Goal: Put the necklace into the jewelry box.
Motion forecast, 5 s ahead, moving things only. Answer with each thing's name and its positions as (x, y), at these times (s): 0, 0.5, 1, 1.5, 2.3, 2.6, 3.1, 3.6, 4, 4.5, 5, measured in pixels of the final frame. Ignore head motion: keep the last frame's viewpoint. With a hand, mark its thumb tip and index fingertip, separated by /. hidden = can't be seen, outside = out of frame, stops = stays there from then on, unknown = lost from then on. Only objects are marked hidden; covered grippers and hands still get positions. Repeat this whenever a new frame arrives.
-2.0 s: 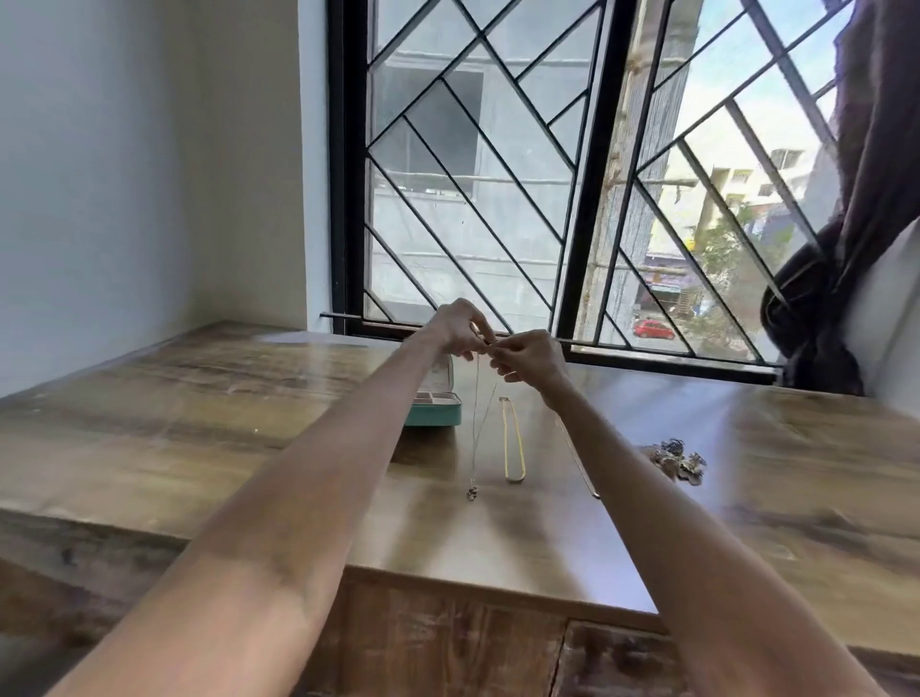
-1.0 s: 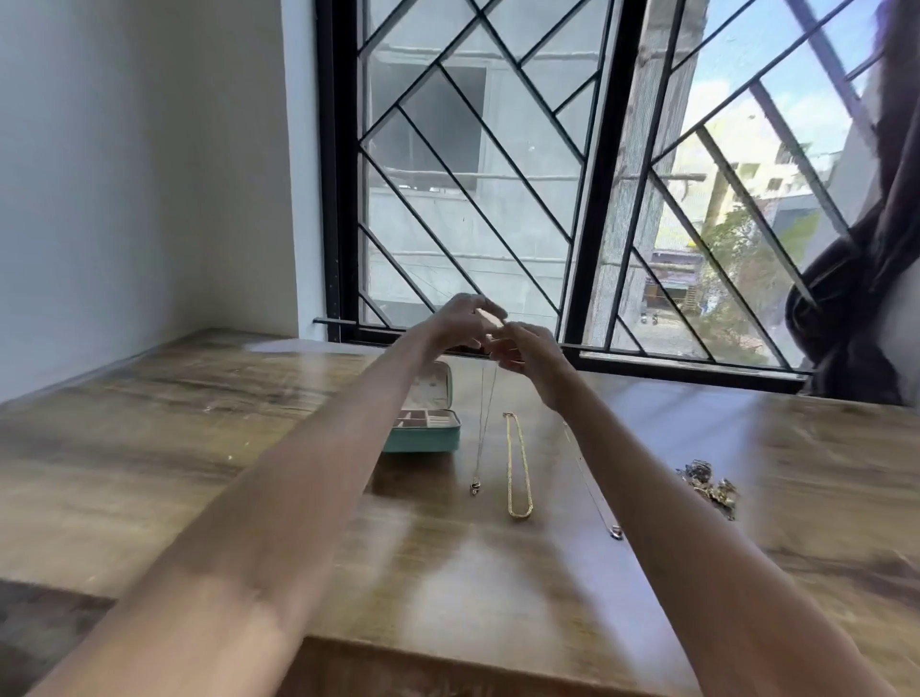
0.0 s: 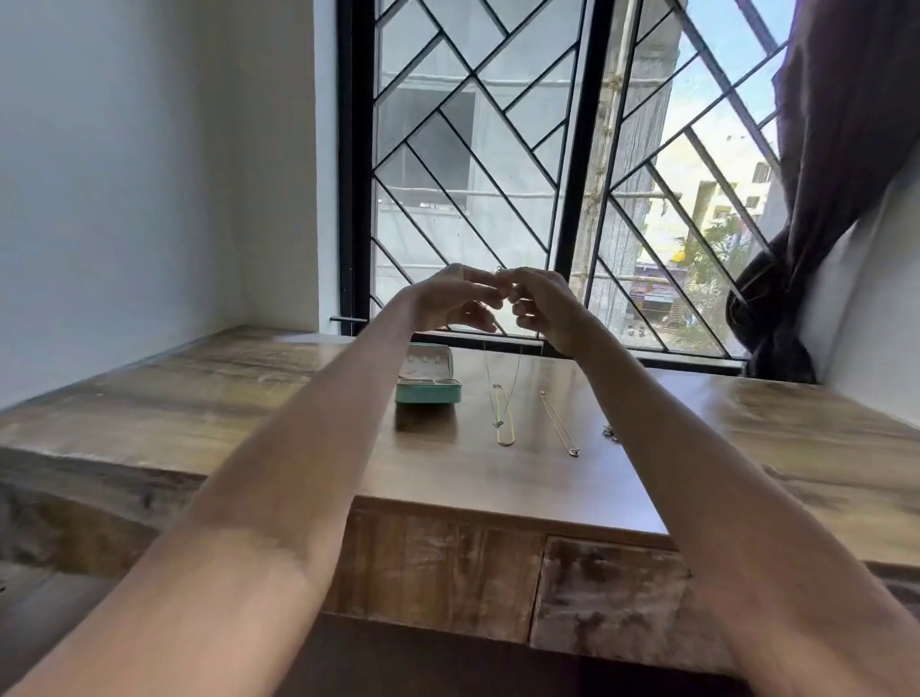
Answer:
teal jewelry box: (427, 378) (427, 378) (427, 378) (427, 378) (427, 378) (427, 378) (406, 374) (342, 381) (340, 383) (321, 380) (323, 387)
thin pendant necklace: (500, 377) (477, 417) (472, 406) (470, 398) (467, 408) stops
left hand: (505, 302)/(513, 297) (487, 331)/(493, 329) (476, 349)/(480, 345) (461, 365)/(467, 363) (464, 355)/(475, 349) (414, 336)/(421, 323) (379, 383)/(385, 377) (308, 385)/(317, 374) (308, 384)/(320, 379) (294, 385)/(286, 364) (285, 381)/(292, 359)
right hand: (499, 276)/(498, 284) (485, 312)/(479, 318) (483, 341)/(479, 347) (478, 366)/(479, 369) (494, 374)/(473, 377) (470, 357)/(461, 368) (437, 381)/(428, 383) (368, 387)/(372, 375) (366, 388)/(373, 379) (364, 380)/(361, 368) (378, 395)/(368, 385)

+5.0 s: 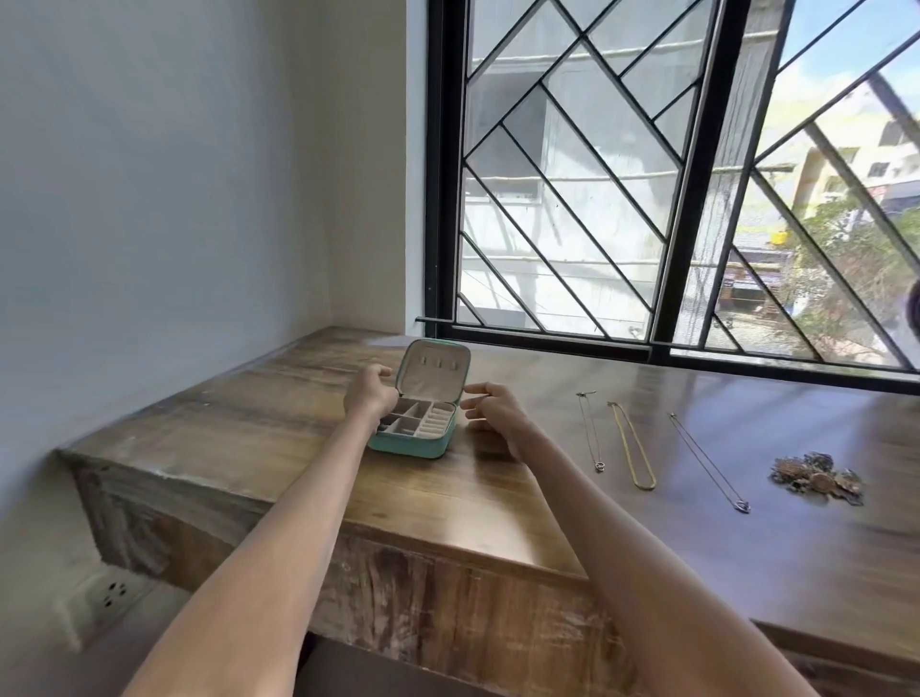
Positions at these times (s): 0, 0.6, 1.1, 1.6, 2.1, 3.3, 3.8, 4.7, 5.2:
teal jewelry box: (423, 404) (452, 407) (466, 399) stops
thin pendant necklace: (710, 464) (710, 464) (710, 464) (710, 464) (710, 464) (703, 431) (649, 360) (688, 376) (701, 389)
left hand: (381, 395)/(387, 369) (424, 404)/(418, 385) (477, 362)/(473, 357) (637, 402)/(630, 385) (648, 395)/(657, 390) (665, 344)/(670, 350) (576, 311)/(589, 310) (648, 335)/(672, 367) (651, 324)/(688, 366)
right hand: (480, 413)/(468, 400) (493, 416)/(480, 400) (520, 393)/(510, 383) (658, 402)/(640, 389) (682, 417)/(681, 415) (682, 337)/(689, 344) (661, 376)/(645, 384) (663, 360)/(656, 371) (682, 363)/(678, 373)

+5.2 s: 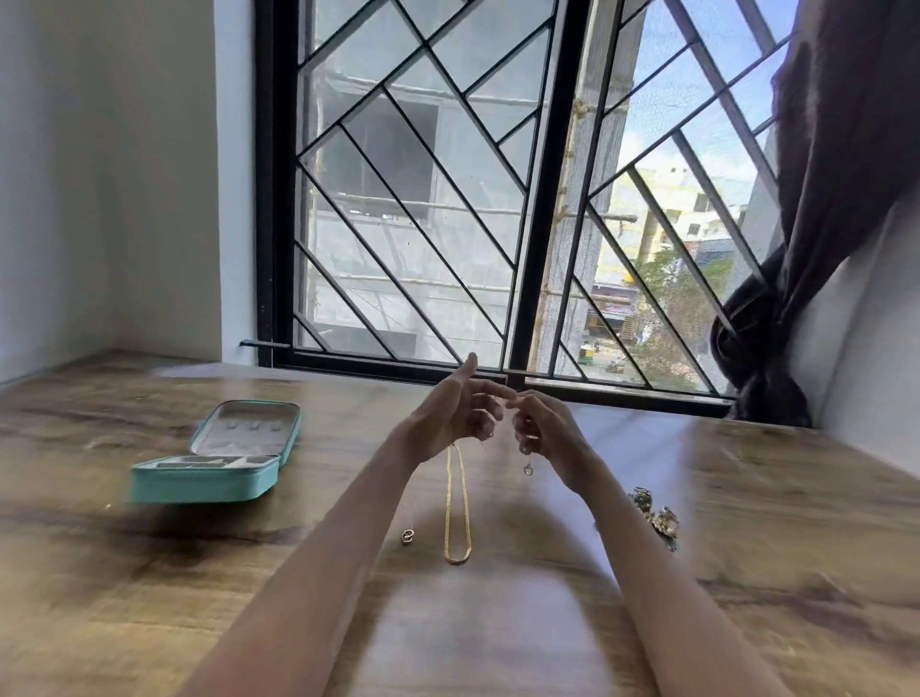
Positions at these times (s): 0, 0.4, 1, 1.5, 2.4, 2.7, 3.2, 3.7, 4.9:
thin pendant necklace: (522, 431) (499, 430) (499, 412) (488, 420) (485, 427) (489, 420) (494, 419) (342, 415) (259, 401)
left hand: (477, 355)/(516, 402) (488, 356)/(521, 390) (502, 386)/(508, 389) (511, 396)/(510, 383) (493, 384)/(503, 370) (495, 394)/(502, 386) (500, 388)/(503, 401) (355, 357)/(356, 372) (230, 423)/(229, 426)
right hand: (511, 399)/(507, 410) (503, 395)/(486, 407) (516, 399)/(510, 410) (502, 419)/(487, 406) (511, 398)/(490, 403) (519, 391)/(520, 413) (520, 369)/(516, 390) (358, 362)/(352, 381) (254, 356)/(247, 373)

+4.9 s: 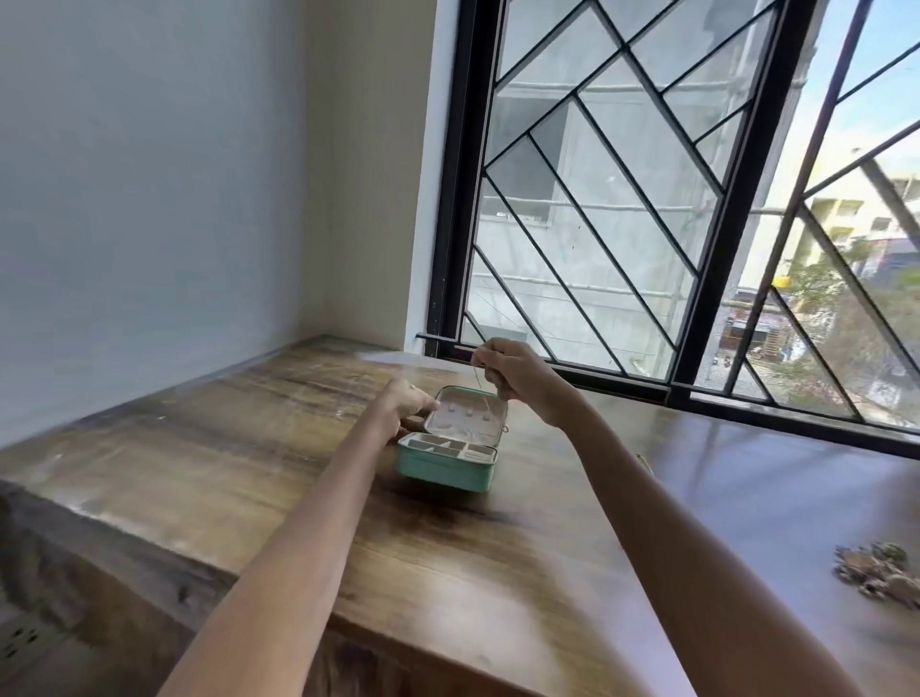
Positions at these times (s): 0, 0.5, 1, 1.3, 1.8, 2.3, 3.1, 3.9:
teal jewelry box: (456, 443) (530, 468) (537, 468) stops
thin pendant necklace: (489, 394) (516, 424) (516, 445) (515, 440) (516, 428) stops
left hand: (442, 409)/(439, 411) (503, 406)/(493, 400) (502, 408)/(498, 399) stops
right hand: (480, 353)/(478, 368) (502, 369)/(502, 384) (519, 396)/(513, 407) (512, 391)/(505, 404) (519, 386)/(522, 406) (521, 385)/(519, 398) (510, 387)/(512, 399) (518, 387)/(518, 397)

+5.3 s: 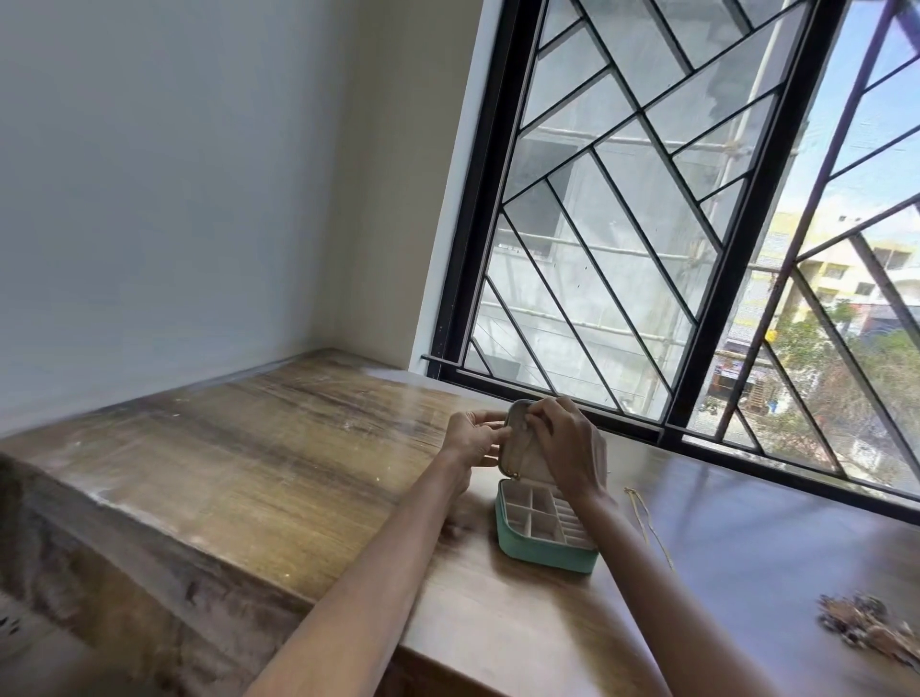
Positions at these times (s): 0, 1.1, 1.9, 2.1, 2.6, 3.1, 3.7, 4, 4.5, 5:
right hand: (530, 415)/(531, 414) (536, 456)/(520, 450) (518, 478)/(514, 472) (542, 455)/(527, 453) (531, 465)/(505, 459) (533, 470)/(510, 463) (510, 455)/(543, 473) (508, 455)/(538, 458) (518, 432)/(527, 440) (516, 437)/(529, 454)

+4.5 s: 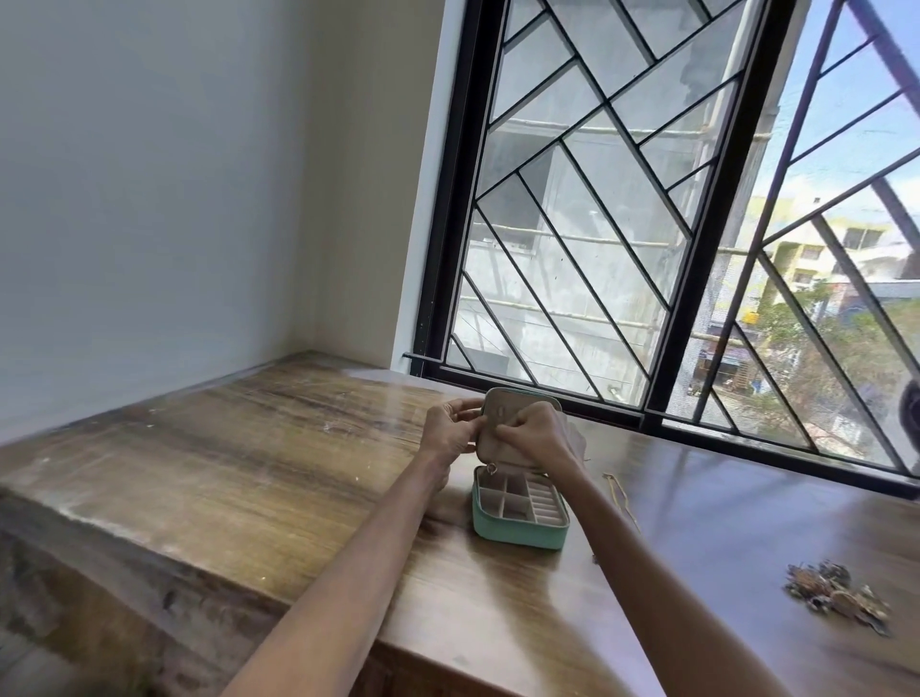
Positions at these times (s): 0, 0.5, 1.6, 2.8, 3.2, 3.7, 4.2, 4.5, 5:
teal jewelry box: (519, 474) (518, 475) (520, 475) (514, 474) (514, 474) (530, 489) (549, 482) stops
gold chain necklace: (620, 500) (620, 500) (620, 500) (620, 500) (620, 500) (620, 500) (620, 500) (633, 535) (630, 529)
left hand: (491, 419)/(489, 407) (491, 420)/(489, 408) (489, 420)/(488, 407) (470, 401)/(482, 412) (578, 420)/(584, 404) (606, 490)/(599, 486) (607, 474)/(603, 493) (623, 467)/(619, 478) (621, 458)/(628, 459)
right hand: (495, 425)/(505, 432) (493, 429)/(506, 446) (489, 433)/(506, 441) (565, 434)/(554, 448) (635, 462)/(617, 451) (623, 470)/(602, 463) (640, 480)/(623, 469) (612, 483)/(631, 496) (625, 469)/(632, 488)

